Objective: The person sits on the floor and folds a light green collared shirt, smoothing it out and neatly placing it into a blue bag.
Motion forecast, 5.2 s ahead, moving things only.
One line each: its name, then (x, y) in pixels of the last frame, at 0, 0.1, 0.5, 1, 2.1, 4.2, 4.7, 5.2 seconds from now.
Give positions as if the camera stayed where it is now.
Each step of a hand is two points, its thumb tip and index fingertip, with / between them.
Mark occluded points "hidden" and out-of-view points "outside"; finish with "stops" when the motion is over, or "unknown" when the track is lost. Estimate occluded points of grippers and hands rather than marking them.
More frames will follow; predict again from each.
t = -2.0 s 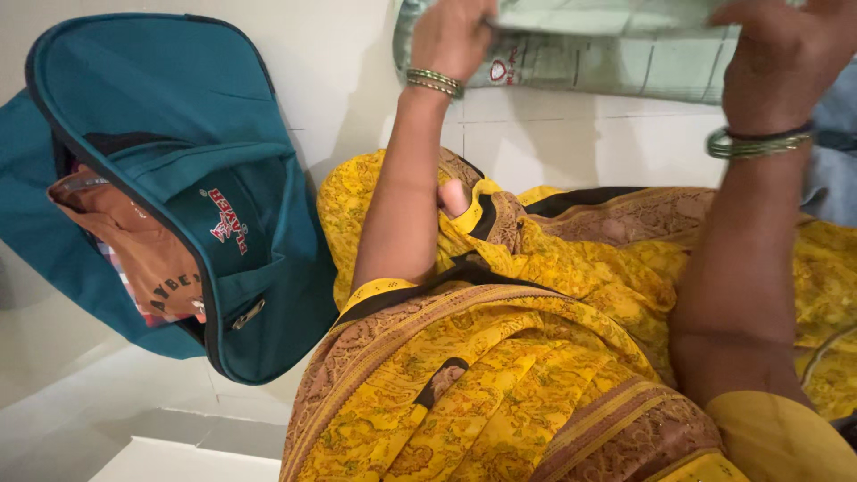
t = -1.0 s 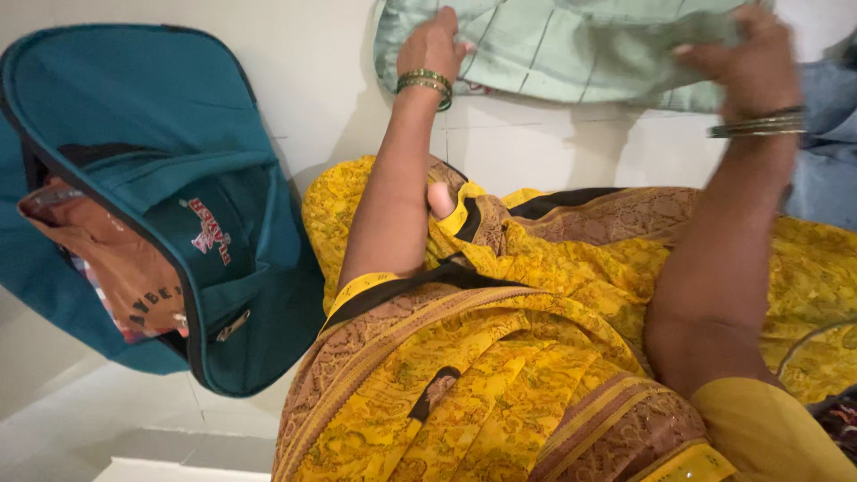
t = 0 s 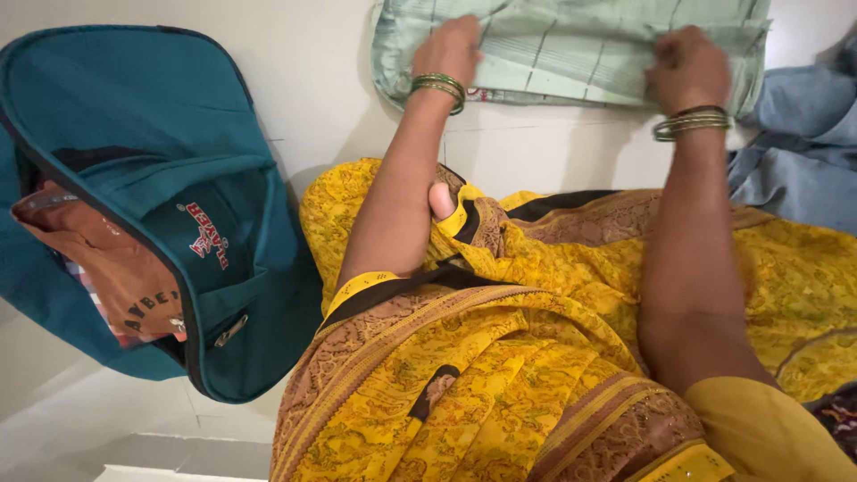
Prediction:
light green checked shirt: (573, 51) (572, 48) (571, 48) (569, 42) (579, 27) (560, 45) (547, 37) (564, 35)
left hand: (476, 50)/(472, 34) (454, 40)/(447, 30) (531, 30)/(542, 14) (501, 18)/outside (497, 4)/(504, 4) unknown
right hand: (653, 69)/(663, 52) (694, 67)/(701, 55) (572, 50)/(577, 17) (703, 2)/outside (764, 6)/(746, 3) outside outside outside

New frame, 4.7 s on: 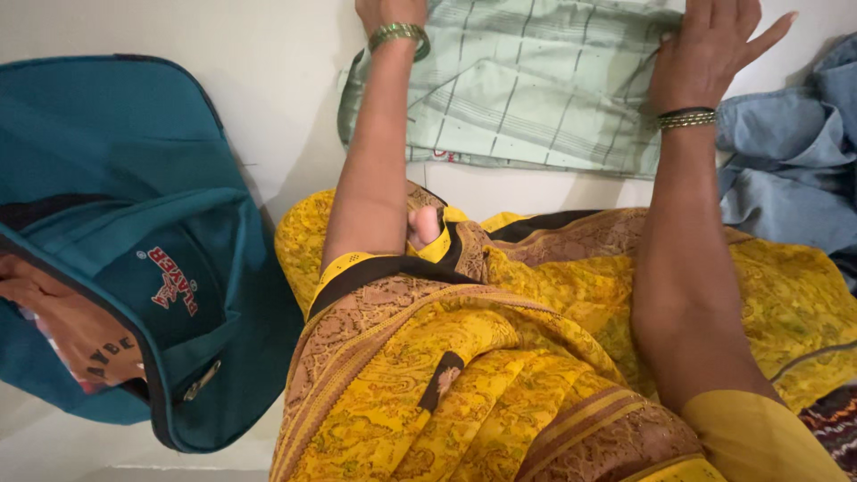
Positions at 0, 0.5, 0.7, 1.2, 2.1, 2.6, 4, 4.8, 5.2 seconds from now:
light green checked shirt: (525, 86) (541, 86) (543, 99) (533, 122) (536, 144) (542, 132) (527, 123) (523, 117) (513, 128)
right hand: (686, 50)/(686, 8) (726, 64)/(714, 53) (741, 84)/(724, 82) (661, 156)/(651, 152) (679, 133)/(675, 108) (691, 110)/(686, 108) (540, 135)/(566, 83) (578, 132)/(601, 113) (609, 156)/(616, 132)

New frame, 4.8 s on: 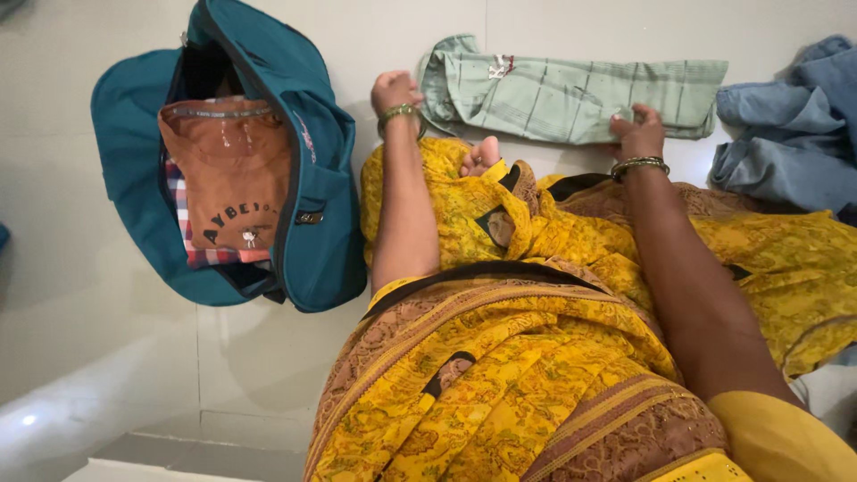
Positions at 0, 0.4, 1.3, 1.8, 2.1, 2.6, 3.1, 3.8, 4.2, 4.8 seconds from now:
left hand: (409, 70)/(410, 66) (460, 94)/(465, 95) (468, 88)/(457, 80) (474, 82)/(460, 76) (472, 75)/(460, 69) (545, 118)/(541, 102) (524, 128)/(528, 123) (555, 132)/(555, 76) (545, 109)/(533, 62) (533, 100)/(517, 56)
right hand: (615, 113)/(633, 103) (644, 120)/(648, 97) (686, 105)/(692, 99) (675, 98)/(692, 77) (712, 70)/(725, 53) (706, 87)/(739, 67) (702, 96)/(738, 75) (558, 110)/(572, 77) (597, 88)/(633, 57) (688, 83)/(731, 70)

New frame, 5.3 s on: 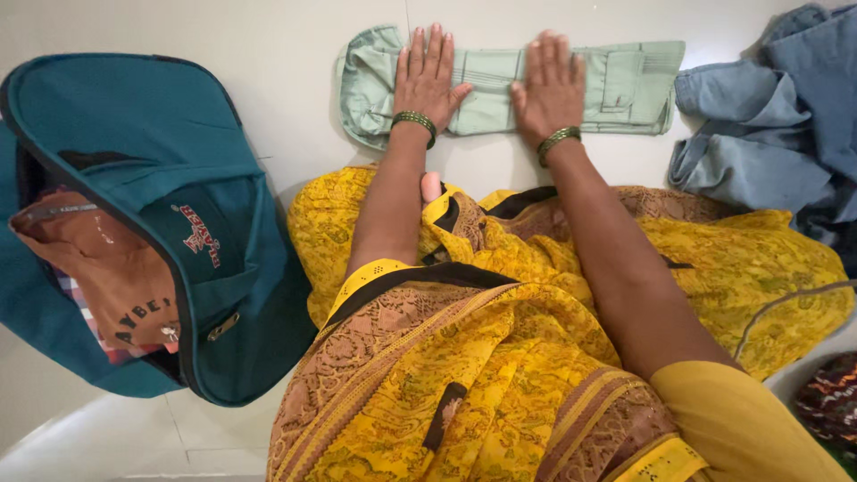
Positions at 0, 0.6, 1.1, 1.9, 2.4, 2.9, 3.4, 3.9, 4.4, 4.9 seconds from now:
left hand: (468, 85)/(447, 33) (483, 71)/(453, 14) (453, 65)/(427, 21) (508, 111)/(509, 60) (501, 114)/(505, 62) (509, 115)/(508, 62) (508, 115)/(509, 58) (489, 95)/(476, 43) (514, 107)/(511, 52) (444, 54)/(409, 15)
right hand: (515, 80)/(537, 40) (580, 66)/(617, 32) (581, 65)/(617, 31) (596, 68)/(631, 35) (498, 94)/(518, 47) (580, 73)/(612, 40) (505, 90)/(526, 46) (555, 69)/(588, 33) (556, 70)/(594, 33) (560, 70)/(596, 33)

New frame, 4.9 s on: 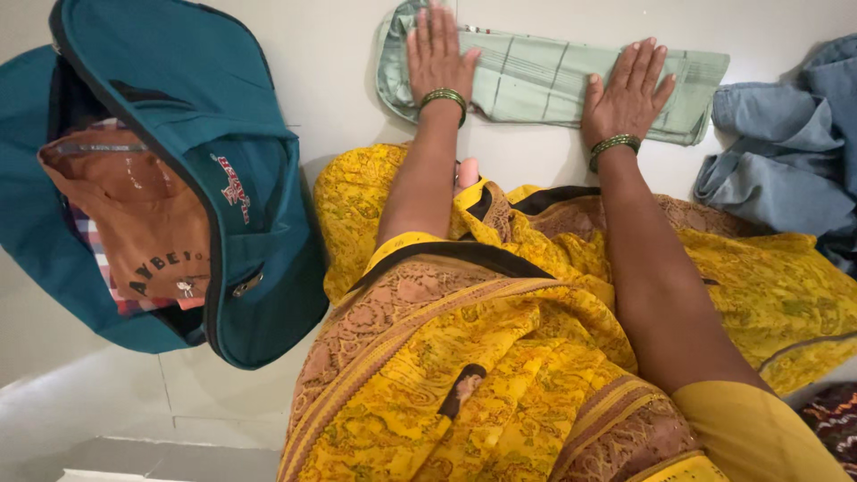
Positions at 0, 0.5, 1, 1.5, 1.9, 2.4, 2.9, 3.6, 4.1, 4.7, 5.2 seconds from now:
light green checked shirt: (546, 80) (546, 80) (546, 80) (546, 80) (546, 80) (546, 80) (546, 80) (546, 80) (546, 90) (540, 94) (550, 100)
left hand: (482, 48)/(453, 6) (545, 101)/(552, 51) (484, 38)/(490, 35) (489, 38)/(492, 38) (489, 29)/(496, 25) (551, 94)/(558, 63) (538, 87)/(538, 37) (505, 87)/(476, 27) (412, 39)/(396, 32) (407, 41)/(410, 38) (410, 41)/(414, 38)
right hand: (596, 75)/(635, 42) (598, 73)/(640, 40) (603, 75)/(639, 45) (605, 75)/(637, 47) (608, 73)/(637, 47) (607, 74)/(637, 47) (604, 77)/(643, 48) (668, 109)/(723, 103) (647, 99)/(696, 108) (654, 87)/(697, 83) (669, 85)/(699, 63)

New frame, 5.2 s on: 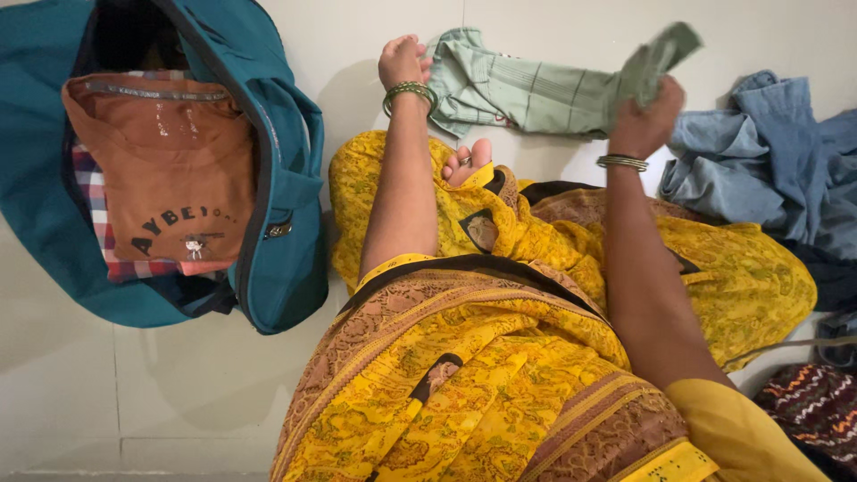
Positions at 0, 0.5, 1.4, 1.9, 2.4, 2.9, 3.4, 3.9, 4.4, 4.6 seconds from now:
light green checked shirt: (538, 94) (518, 87) (516, 86) (519, 88) (516, 94) (512, 97) (522, 97) stops
left hand: (411, 37)/(414, 36) (416, 39)/(420, 37) (430, 42)/(437, 42) (431, 39)/(431, 44) (494, 76)/(487, 79) (491, 76)/(484, 80) (464, 47)/(466, 52) (411, 40)/(405, 33) (426, 46)/(415, 38) (431, 42)/(422, 35)
right hand: (631, 99)/(656, 80) (564, 112)/(565, 92) (553, 112)/(545, 104) (568, 115)/(556, 101) (530, 99)/(522, 100) (574, 86)/(569, 61) (525, 111)/(542, 79) (545, 97)/(579, 57) (544, 89)/(575, 58) (530, 97)/(556, 67)

